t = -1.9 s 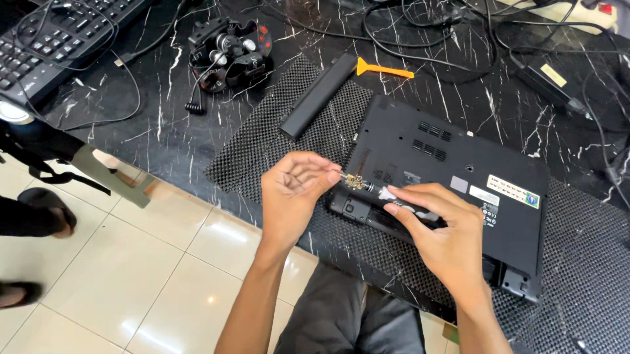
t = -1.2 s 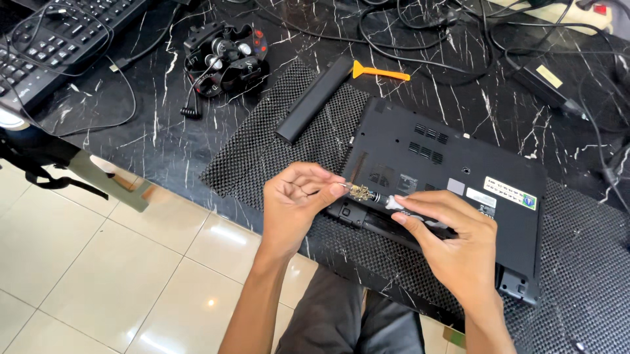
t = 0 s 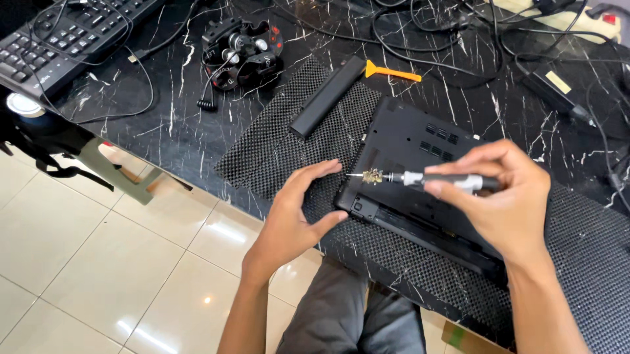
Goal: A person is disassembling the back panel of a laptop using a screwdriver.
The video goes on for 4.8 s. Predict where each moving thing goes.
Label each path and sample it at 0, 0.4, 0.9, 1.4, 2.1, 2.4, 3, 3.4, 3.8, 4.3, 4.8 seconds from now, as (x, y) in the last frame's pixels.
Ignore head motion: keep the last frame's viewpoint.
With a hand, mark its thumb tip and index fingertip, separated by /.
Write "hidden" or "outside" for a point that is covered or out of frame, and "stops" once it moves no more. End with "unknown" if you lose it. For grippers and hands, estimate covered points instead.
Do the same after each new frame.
black and white precision screwdriver: (433, 180) (401, 167) (382, 174) (366, 176) (363, 173) (354, 175) (359, 176) (357, 183) (364, 180) (358, 178) (359, 176)
left hand: (344, 210)/(336, 162) (357, 220)/(344, 177) (356, 220)/(343, 177) (356, 220)/(339, 184) (355, 222)/(341, 186) (355, 221)/(343, 188) (356, 221)/(343, 188) (354, 219)/(342, 187) (355, 221)/(344, 187) (355, 222)/(350, 193) (357, 222)/(349, 190)
right hand: (426, 186)/(454, 169) (396, 167)/(415, 135) (371, 181)/(379, 145) (342, 190)/(372, 171) (342, 185)/(371, 155) (334, 181)/(365, 166) (348, 188)/(356, 181) (343, 186)/(363, 175) (343, 188)/(366, 175) (355, 197)/(354, 188) (353, 198)/(352, 188)

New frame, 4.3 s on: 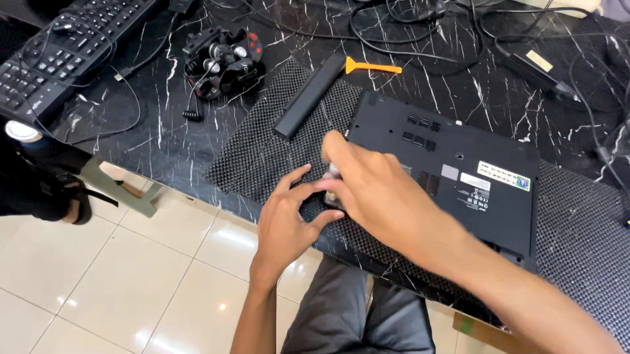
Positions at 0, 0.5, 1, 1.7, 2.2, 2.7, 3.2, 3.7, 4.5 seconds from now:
black and white precision screwdriver: (334, 171) (335, 169) (335, 176) (327, 182) (334, 170) (335, 172) (336, 176) (354, 175) (385, 172)
right hand: (334, 190)/(330, 182) (332, 191)/(328, 182) (330, 193)/(324, 167) (335, 188)/(322, 181) (339, 182)/(334, 178) (325, 171)/(347, 161) (319, 185)/(340, 163) (355, 198)/(333, 191) (374, 181)/(387, 146)

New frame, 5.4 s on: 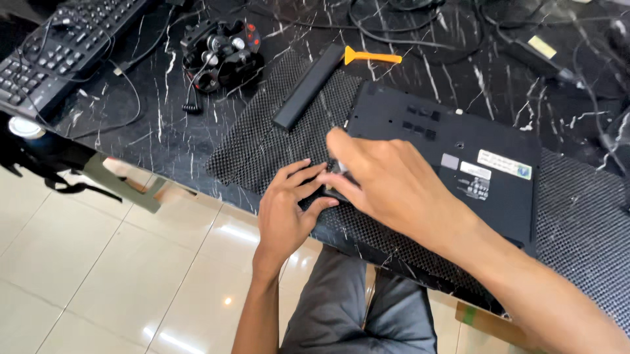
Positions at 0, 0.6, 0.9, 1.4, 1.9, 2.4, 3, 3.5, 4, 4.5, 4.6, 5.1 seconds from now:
black and white precision screwdriver: (340, 167) (329, 167) (331, 169) (336, 166) (342, 161) (383, 158) (408, 165) (415, 165) (409, 170) (401, 190) stops
left hand: (339, 198)/(331, 175) (342, 196)/(332, 177) (339, 197)/(333, 173) (341, 196)/(334, 169) (345, 196)/(333, 165) (338, 185)/(342, 177) (340, 182)/(353, 188) (350, 172)/(363, 168) (340, 171)/(346, 177) (318, 168)/(325, 164) (320, 169)/(328, 166) (322, 173)/(333, 170)
right hand: (324, 175)/(348, 158) (336, 169)/(325, 163) (324, 174)/(340, 162) (329, 174)/(338, 162) (336, 170)/(345, 162) (359, 169)/(379, 150) (398, 159)/(422, 151) (408, 157)/(430, 152) (409, 165)/(433, 161) (401, 190)/(434, 196) (403, 191)/(436, 199) (406, 188)/(439, 195)

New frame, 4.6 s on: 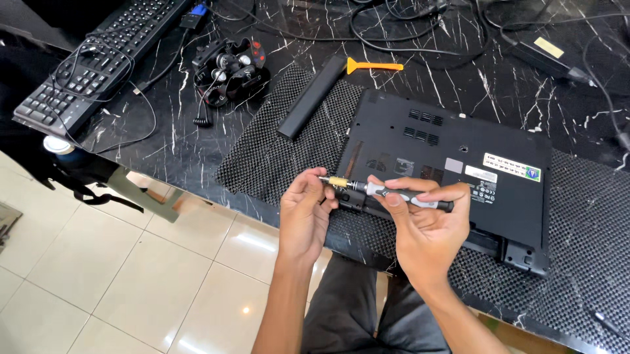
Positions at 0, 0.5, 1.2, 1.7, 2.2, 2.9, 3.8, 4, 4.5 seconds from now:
black and white precision screwdriver: (390, 193) (389, 192) (357, 152) (335, 143) (333, 145) (332, 152) (329, 154) (334, 151) (334, 154)
left hand: (316, 175)/(325, 172) (318, 179)/(329, 176) (347, 195)/(328, 171) stops
right hand: (392, 194)/(424, 202) (394, 192)/(427, 198) (344, 157)/(353, 115) (317, 150)/(348, 128) (318, 149)/(345, 129) (309, 161)/(336, 137) (321, 161)/(323, 144) (319, 156)/(341, 137) (321, 165)/(332, 148)

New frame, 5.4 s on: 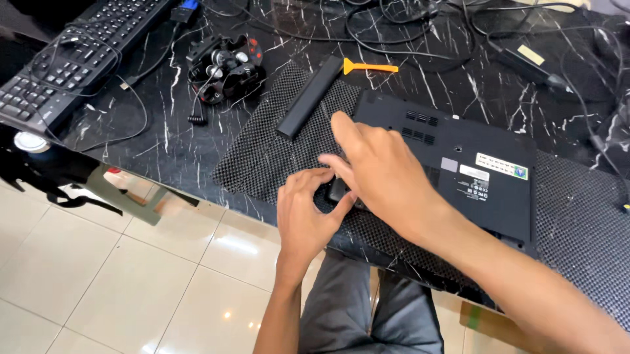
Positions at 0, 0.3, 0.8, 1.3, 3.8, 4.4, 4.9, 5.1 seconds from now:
black and white precision screwdriver: (344, 155) (341, 151) (344, 151) (351, 150) (426, 195) (410, 178) (405, 167) (396, 169)
left hand: (355, 195)/(337, 176) (354, 195)/(336, 177) (355, 198)/(319, 160) (356, 194)/(320, 159) (343, 167)/(350, 159) (337, 176)/(344, 176) (330, 174)/(344, 163) (332, 177)/(343, 160)
right hand: (334, 165)/(344, 154) (339, 165)/(338, 154) (339, 163)/(340, 149) (338, 161)/(350, 143) (414, 197)/(462, 162) (404, 172)/(453, 154) (399, 177)/(425, 140) (391, 178)/(412, 138)

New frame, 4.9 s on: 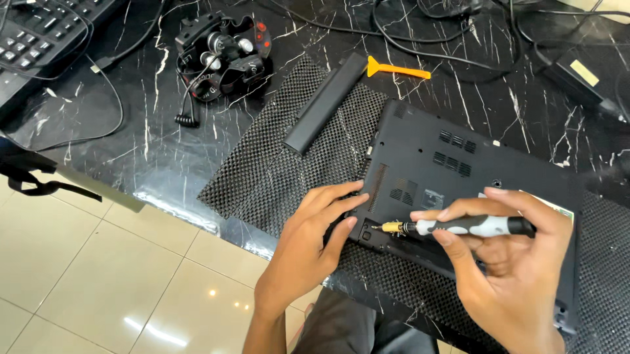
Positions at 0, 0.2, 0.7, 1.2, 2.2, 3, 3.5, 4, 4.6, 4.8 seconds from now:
black and white precision screwdriver: (456, 226) (443, 226) (404, 223) (393, 208) (394, 215) (395, 212) (394, 216) (392, 214) (387, 213) (399, 212)
left hand: (351, 216)/(369, 199) (353, 217)/(367, 194) (373, 246)/(376, 211) (374, 244)/(371, 195) stops
right hand: (442, 233)/(492, 199) (432, 233)/(472, 192) (397, 233)/(412, 229) (373, 224)/(387, 208) (375, 227)/(383, 220) (385, 232)/(378, 219) (382, 235)/(382, 211) (376, 223)/(414, 219) (375, 227)/(390, 208) (376, 221)/(407, 216)

